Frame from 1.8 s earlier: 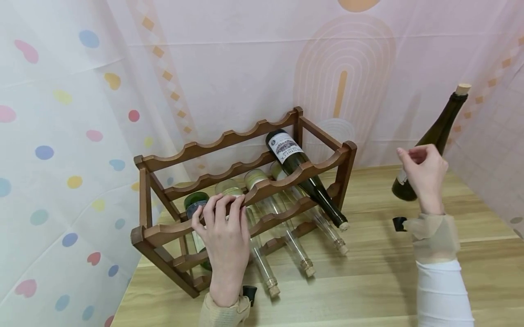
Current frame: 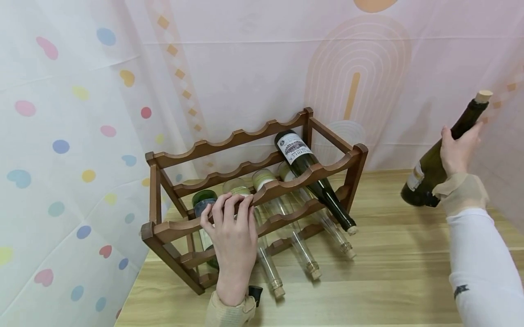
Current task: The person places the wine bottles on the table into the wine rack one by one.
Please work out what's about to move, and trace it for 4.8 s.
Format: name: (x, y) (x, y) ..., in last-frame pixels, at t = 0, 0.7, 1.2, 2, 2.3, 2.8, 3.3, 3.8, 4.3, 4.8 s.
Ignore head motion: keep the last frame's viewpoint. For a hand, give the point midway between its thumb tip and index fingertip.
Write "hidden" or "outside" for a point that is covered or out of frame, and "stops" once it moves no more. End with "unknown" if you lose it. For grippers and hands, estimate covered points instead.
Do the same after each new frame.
tall green wine bottle with white and gold label: (438, 158) (441, 171) (448, 199) (451, 247) (444, 257) (431, 252) (417, 246) (410, 246) (396, 234) (370, 229)
left hand: (240, 200) (240, 200) (240, 201) (273, 207) (316, 229) (354, 264) (348, 255) (339, 251) (328, 245) (308, 234)
right hand: (447, 119) (443, 140) (462, 164) (477, 214) (477, 224) (459, 226) (442, 221) (435, 220) (417, 207) (409, 235)

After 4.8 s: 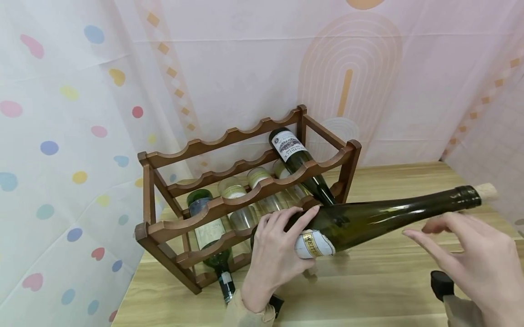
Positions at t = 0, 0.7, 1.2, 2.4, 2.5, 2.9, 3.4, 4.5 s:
tall green wine bottle with white and gold label: (364, 223) (354, 233) (355, 234) (363, 236) (364, 237) (357, 235) (327, 228) (287, 201)
left hand: (304, 231) (303, 233) (304, 234) (229, 199) stops
right hand: (402, 229) (375, 222) (380, 230) (394, 247) (392, 249) (387, 255) (355, 256) (305, 230)

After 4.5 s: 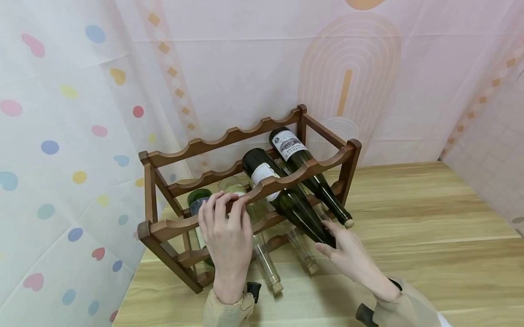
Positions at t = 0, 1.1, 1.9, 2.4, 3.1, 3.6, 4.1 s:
tall green wine bottle with white and gold label: (288, 200) (276, 185) (278, 185) (277, 185) (278, 185) (277, 183) hidden
right hand: (306, 229) (284, 208) (287, 213) (290, 225) (291, 223) (292, 221) unknown

